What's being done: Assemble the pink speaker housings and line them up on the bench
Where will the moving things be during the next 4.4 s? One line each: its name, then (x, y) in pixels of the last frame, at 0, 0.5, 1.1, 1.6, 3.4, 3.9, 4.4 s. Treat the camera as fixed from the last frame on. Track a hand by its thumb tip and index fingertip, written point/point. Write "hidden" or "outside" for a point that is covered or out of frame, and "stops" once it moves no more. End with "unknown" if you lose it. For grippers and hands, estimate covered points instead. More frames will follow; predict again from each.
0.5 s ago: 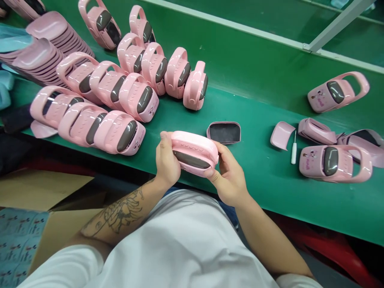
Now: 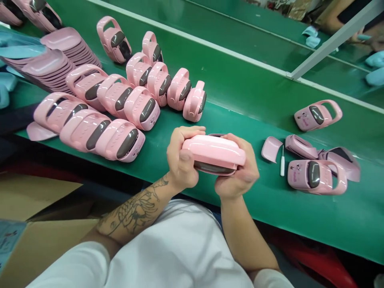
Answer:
pink speaker housing with handle: (213, 154) (232, 131) (276, 90) (315, 101) stops
pink speaker housing with handle: (115, 40) (115, 40) (115, 40) (115, 40) (205, 150) (202, 164) (191, 167)
pink speaker cover with black lining: (220, 144) (220, 144) (220, 144) (220, 143) (301, 124) (242, 157) (213, 169)
left hand: (188, 149)/(202, 137) (192, 109)/(207, 124) (214, 142)/(213, 125) (213, 148)/(219, 135) (214, 102)/(210, 109) (210, 177)/(199, 143) (189, 156)/(198, 153)
right hand: (249, 176)/(225, 138) (266, 135)/(234, 118) (263, 97)/(282, 94) (228, 132)/(226, 127) (344, 125)/(296, 101) (266, 163)/(241, 139) (197, 196)/(213, 141)

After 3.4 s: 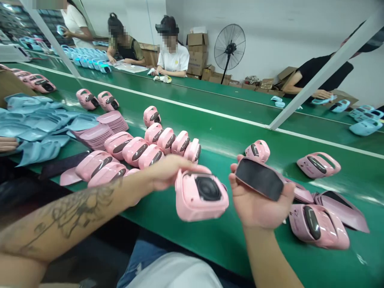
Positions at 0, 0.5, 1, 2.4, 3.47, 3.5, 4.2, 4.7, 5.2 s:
pink speaker housing with handle: (201, 194) (200, 209) (190, 212) (193, 220) (192, 229) (191, 229) (204, 203) (202, 206) (201, 202)
pink speaker cover with black lining: (259, 178) (229, 202) (205, 214) (202, 223) (199, 240) (199, 240) (206, 215) (197, 220) (199, 217)
left hand: (201, 162)/(200, 164) (201, 221)/(195, 189) (185, 201)/(195, 197) (204, 222)/(203, 203) (206, 237)/(197, 203) (206, 238)/(197, 203) (198, 222)/(192, 186) (192, 214)/(192, 186) (175, 182)/(195, 185)
right hand: (291, 179)/(256, 160) (252, 208)/(229, 185) (191, 243)/(206, 187) (190, 261)/(204, 198) (188, 270)/(205, 216) (189, 270)/(205, 216) (221, 210)/(209, 189) (211, 218)/(208, 192) (225, 218)/(211, 184)

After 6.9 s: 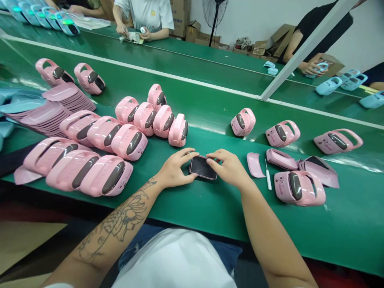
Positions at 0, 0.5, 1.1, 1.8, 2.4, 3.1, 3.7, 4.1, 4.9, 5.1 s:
pink speaker housing with handle: (157, 97) (157, 97) (166, 97) (196, 77) (177, 200) (174, 209) (176, 211) (177, 211) (181, 210) (183, 209)
pink speaker cover with black lining: (203, 167) (213, 158) (247, 138) (295, 142) (227, 196) (181, 215) (179, 220) (180, 222) (183, 221) (185, 221)
left hand: (195, 173)/(200, 155) (201, 167)/(201, 144) (183, 93)/(173, 88) (167, 57)/(182, 75) (175, 191)/(184, 177) (177, 200)/(185, 185) (182, 216)/(185, 186) (187, 217)/(187, 189) (195, 211)/(197, 191) (198, 211)/(198, 192)
right hand: (207, 160)/(205, 156) (223, 147)/(215, 149) (259, 136)/(228, 131) (315, 141)/(269, 121) (261, 192)/(218, 161) (180, 241)/(189, 187) (178, 243)/(187, 195) (180, 244)/(188, 197) (182, 245)/(193, 193) (184, 243)/(196, 195)

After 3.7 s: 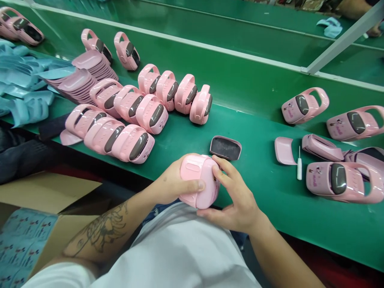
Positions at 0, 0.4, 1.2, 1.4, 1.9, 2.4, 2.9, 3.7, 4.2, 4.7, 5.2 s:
pink speaker housing with handle: (199, 181) (200, 182) (203, 181) (206, 181) (205, 184) (203, 188) (206, 181) (217, 172) (220, 178) (214, 187) (214, 185)
pink speaker cover with black lining: (209, 186) (210, 187) (213, 185) (215, 186) (213, 192) (211, 199) (212, 190) (211, 186) (214, 192) (201, 195) (202, 193)
left hand: (206, 186)/(207, 160) (210, 188)/(208, 164) (219, 183)/(219, 167) (222, 184)/(219, 168) (220, 188)/(215, 164) (216, 193)/(208, 164) (217, 178)/(213, 160) (214, 180)/(208, 151) (210, 189)/(211, 155) (206, 201)/(216, 171) (206, 199)/(220, 174)
right hand: (198, 211)/(213, 167) (199, 211)/(214, 168) (201, 213)/(218, 167) (203, 211)/(221, 168) (203, 213)/(220, 172) (199, 217)/(214, 183) (199, 211)/(219, 172) (232, 181)/(225, 161) (221, 191)/(239, 160) (213, 201)/(222, 189) (211, 199)/(226, 196)

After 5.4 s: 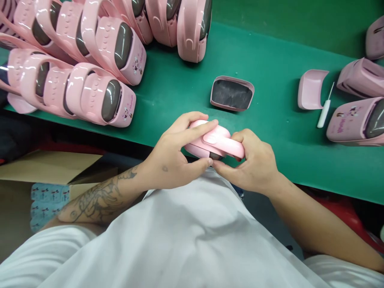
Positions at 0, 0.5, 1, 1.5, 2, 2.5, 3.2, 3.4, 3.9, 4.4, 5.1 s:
pink speaker housing with handle: (213, 141) (215, 141) (213, 141) (225, 140) (222, 144) (221, 148) (221, 156) (223, 160) (225, 156) (236, 168) (234, 154)
pink speaker cover with black lining: (198, 151) (200, 152) (199, 151) (211, 149) (208, 153) (210, 157) (213, 168) (214, 172) (215, 166) (226, 180) (228, 165)
left hand: (204, 157)/(221, 124) (208, 162)/(220, 129) (210, 163)/(217, 123) (221, 161)/(217, 109) (220, 164)/(220, 122) (211, 165)/(213, 113) (213, 186)/(227, 131) (214, 196)/(232, 135) (226, 189)/(233, 131) (232, 215)/(246, 142) (227, 136)/(240, 130)
right hand: (213, 158)/(227, 150) (208, 158)/(230, 155) (214, 158)/(233, 154) (222, 156)/(241, 155) (214, 159)/(240, 163) (221, 162)/(244, 166) (213, 172)/(225, 135) (211, 176)/(217, 143) (220, 169)/(224, 136) (220, 182)/(230, 141) (219, 168)/(234, 131)

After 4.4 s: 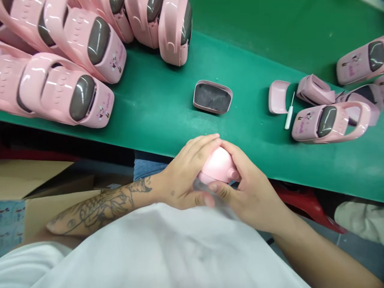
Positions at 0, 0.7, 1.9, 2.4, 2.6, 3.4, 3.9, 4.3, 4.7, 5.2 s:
pink speaker housing with handle: (217, 166) (216, 153) (218, 157) (214, 158) (209, 147) (208, 143) (207, 144) (202, 144) (197, 127) (197, 135)
pink speaker cover with black lining: (208, 178) (210, 164) hidden hidden (201, 158) (196, 152) (196, 154) (192, 155) (184, 143) (208, 149)
left hand: (215, 213)/(225, 141) (206, 136)/(220, 131) (206, 180)/(240, 140) (203, 148)/(236, 142) (191, 121)/(219, 125) (187, 117)/(205, 115) (188, 126)/(205, 121) (177, 106)/(198, 125) (170, 104)/(185, 114) (189, 151)/(190, 113)
right hand: (203, 181)/(211, 141) (202, 168)/(215, 132) (196, 169)/(210, 135) (198, 163)/(211, 137) (198, 166)/(222, 130) (198, 158)/(213, 132) (196, 159)/(215, 139) (190, 157)/(207, 131) (189, 154)/(222, 109) (194, 160)/(204, 109)

